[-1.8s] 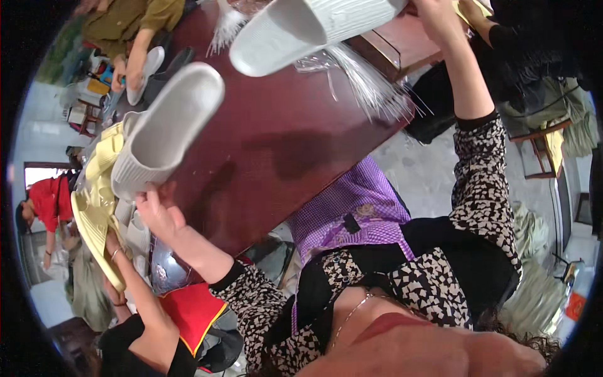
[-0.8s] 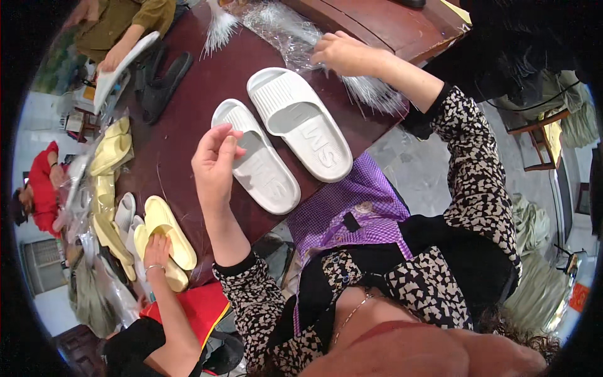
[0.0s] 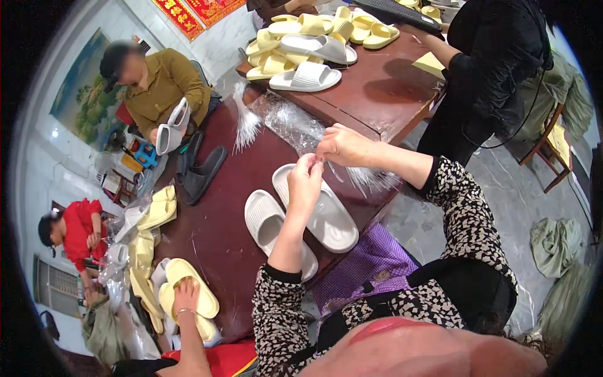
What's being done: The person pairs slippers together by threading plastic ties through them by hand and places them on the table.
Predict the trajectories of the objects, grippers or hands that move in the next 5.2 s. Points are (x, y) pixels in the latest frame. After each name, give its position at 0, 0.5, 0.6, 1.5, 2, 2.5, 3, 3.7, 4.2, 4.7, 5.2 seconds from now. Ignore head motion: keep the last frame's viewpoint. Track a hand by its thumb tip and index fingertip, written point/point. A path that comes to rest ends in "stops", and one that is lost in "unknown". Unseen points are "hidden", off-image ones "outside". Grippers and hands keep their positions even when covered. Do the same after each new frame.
light grey slipper: (273, 231) (273, 231) (273, 231) (273, 231) (273, 231) (273, 231) (273, 231) (252, 244) (256, 247) (264, 254) (268, 257)
light grey slipper: (322, 209) (322, 209) (322, 209) (322, 209) (322, 209) (322, 209) (322, 209) (322, 209) (322, 209) (311, 216) (313, 221)
thin clear plastic tie: (318, 158) (322, 177) (323, 181) (330, 220) (338, 250) (306, 206) (299, 202) (247, 202) (248, 194) (250, 186) (249, 196)
left hand: (319, 160)/(317, 153) (270, 186)/(270, 184) (257, 199)/(257, 198) (319, 251)/(318, 246) (324, 268)/(322, 264) (293, 224)/(291, 224) (292, 223)/(290, 223) (287, 224)/(286, 223) (288, 224)/(287, 220) (251, 210)/(246, 206) (254, 201)/(256, 197)
right hand: (325, 160)/(324, 159) (342, 159)/(341, 158) (343, 159)/(341, 157) (327, 180)/(330, 192) (345, 215)/(354, 217) (317, 184)/(326, 181) (296, 157)/(305, 154) (255, 200)/(258, 199) (249, 203)/(251, 204) (252, 178)/(254, 183) (251, 193)/(252, 196)

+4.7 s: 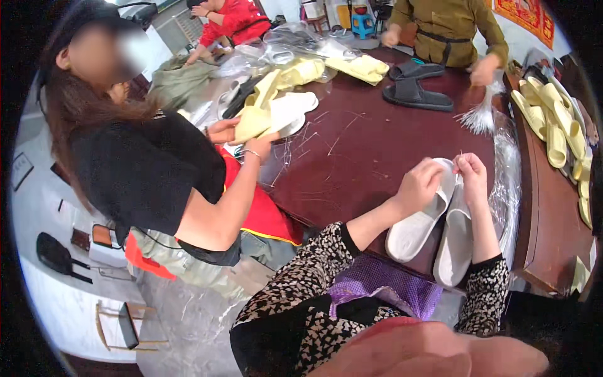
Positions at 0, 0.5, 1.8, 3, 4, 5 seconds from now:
light grey slipper: (419, 215) (412, 223) stops
light grey slipper: (456, 236) (452, 238) (453, 232) (453, 231) (454, 230) (476, 208)
thin clear plastic tie: (457, 162) (446, 164) (440, 170) (440, 172) (439, 175) hidden
left hand: (440, 175)/(441, 168) (443, 171)/(446, 170) (438, 168)/(438, 165) (436, 167)/(438, 171) (435, 174)/(437, 174) (419, 147)/(421, 143)
right hand: (461, 159)/(458, 162) (451, 166)/(448, 167) (442, 176)/(442, 178) (443, 178)/(443, 179) (441, 180)/(442, 181) (503, 208)/(496, 197)

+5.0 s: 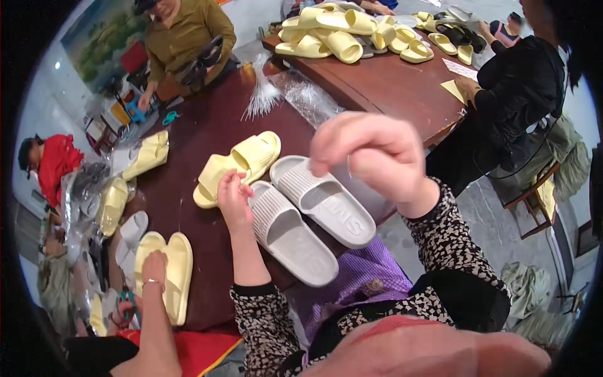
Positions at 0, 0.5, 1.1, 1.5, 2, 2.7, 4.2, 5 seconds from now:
light grey slipper: (290, 233) (290, 233) (290, 233) (290, 233) (306, 236) (388, 79) (398, 74) (398, 74)
light grey slipper: (323, 200) (323, 200) (323, 200) (323, 200) (338, 198) (407, 69) (420, 67) (420, 67)
yellow slipper: (221, 177) (221, 177) (221, 177) (221, 177) (229, 181) (228, 173) (279, 197) (279, 197)
yellow slipper: (253, 157) (253, 157) (253, 157) (253, 157) (258, 157) (257, 143) (320, 176) (320, 176)
left hand: (234, 177)/(234, 171) (171, 239)/(215, 114) outside/(264, 175) (114, 308)/(131, 167) (203, 198)/(204, 194) (206, 203)/(214, 196) (253, 190)/(247, 179) (342, 205)/(341, 194)
right hand: (353, 161)/(332, 162) (550, 230)/(526, 254) (550, 221)/(539, 235) (364, 237)/(353, 232) (317, 232)/(315, 221) (387, 75)/(385, 65) (331, 103)/(329, 99) (366, 138)/(366, 136)

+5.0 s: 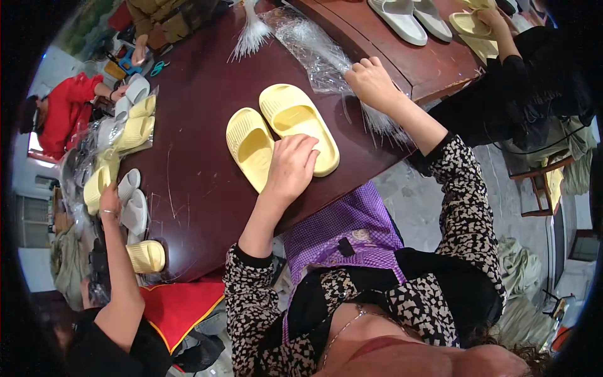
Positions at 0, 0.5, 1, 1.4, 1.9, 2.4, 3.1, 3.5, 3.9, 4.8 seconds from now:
thin clear plastic tie: hidden (340, 98) (349, 111) (357, 132) (354, 132) (276, 130) (308, 152) (317, 174) (309, 174) (321, 157)
left hand: (316, 153)/(316, 143) (338, 101)/(338, 95) (331, 113)/(329, 111) (327, 142)/(324, 143) (263, 167)/(264, 165) (254, 155)/(254, 154) (288, 176)/(286, 169) (302, 190)/(300, 184) (300, 186)/(298, 182) (319, 176)/(317, 173)
right hand: (353, 82)/(354, 80) (344, 101)/(345, 99) (344, 84)/(344, 79) (345, 79)/(346, 78) (350, 80)/(351, 79) (315, 137)/(304, 121) (331, 143)/(329, 134) (337, 158)/(333, 154) (322, 156)/(320, 154) (332, 150)/(330, 148)

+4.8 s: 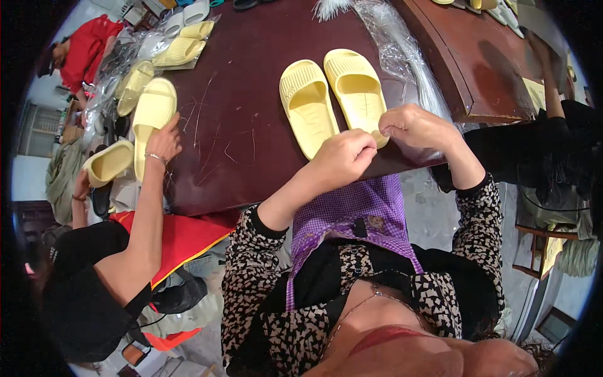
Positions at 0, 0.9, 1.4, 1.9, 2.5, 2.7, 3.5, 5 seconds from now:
yellow slipper: (309, 108) (309, 108) (309, 108) (360, 132) (356, 139) (357, 159) (365, 167) (364, 168)
yellow slipper: (357, 96) (357, 96) (357, 96) (357, 96) (403, 133) (405, 151) (408, 158) (407, 158)
thin clear plastic tie: (378, 133) (368, 81) (381, 82) (344, 64) (353, 62) (345, 77) (347, 91) (349, 97)
left hand: (372, 149)/(371, 146) (353, 106)/(348, 106) (376, 120)/(372, 120) (387, 127)/(384, 127) (366, 112)/(366, 104) (341, 92)/(339, 83) (341, 92)/(346, 91) (345, 98)/(345, 96)
right hand: (389, 131)/(387, 128) (384, 66)/(383, 65) (384, 61)/(389, 59) (345, 69)/(345, 66) (350, 61)/(348, 63) (350, 82)/(348, 85) (354, 96)/(351, 98) (354, 100)/(354, 103)

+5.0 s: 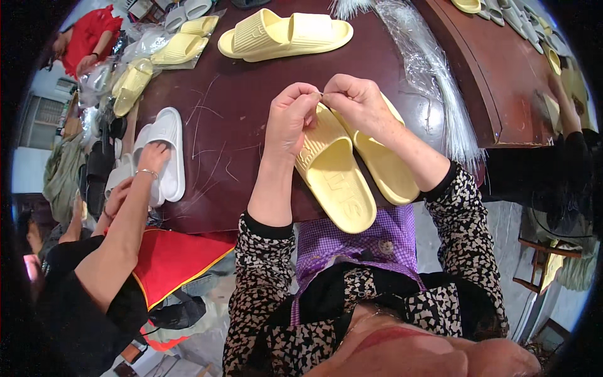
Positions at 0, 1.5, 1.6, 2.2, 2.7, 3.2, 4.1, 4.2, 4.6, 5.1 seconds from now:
yellow slipper: (334, 170) (329, 161) (342, 155) (500, 63) (500, 63) (500, 63) hidden hidden hidden hidden
yellow slipper: (382, 158) (362, 118) (376, 105) (526, 73) (526, 73) (526, 73) hidden hidden hidden hidden
pale grey slipper: hidden (335, 66) (335, 66) (335, 66) (335, 66) (335, 66) (440, 24) (447, 26) (510, 60) (510, 60)
pale grey slipper: hidden (344, 20) (344, 20) (344, 20) (357, 25) (344, 25) (489, 39) (500, 47) (539, 82) (539, 82)
left hand: (317, 94)/(317, 93) (266, 81)/(263, 74) (264, 85)/(261, 77) (269, 97)/(268, 88) (297, 112)/(295, 103) (296, 113)/(293, 104) (270, 104)/(267, 99) (281, 100)/(277, 94) (282, 106)/(277, 100) (308, 107)/(303, 98)
right hand: (327, 97)/(328, 100) (346, 140)/(348, 134) (363, 132)/(367, 127) (399, 25)/(389, 12) (367, 31)/(347, 26) (360, 35)/(337, 36) (434, 22)/(439, 20) (480, 21)/(482, 19) (387, 12)/(385, 5) (326, 32)/(347, 20)

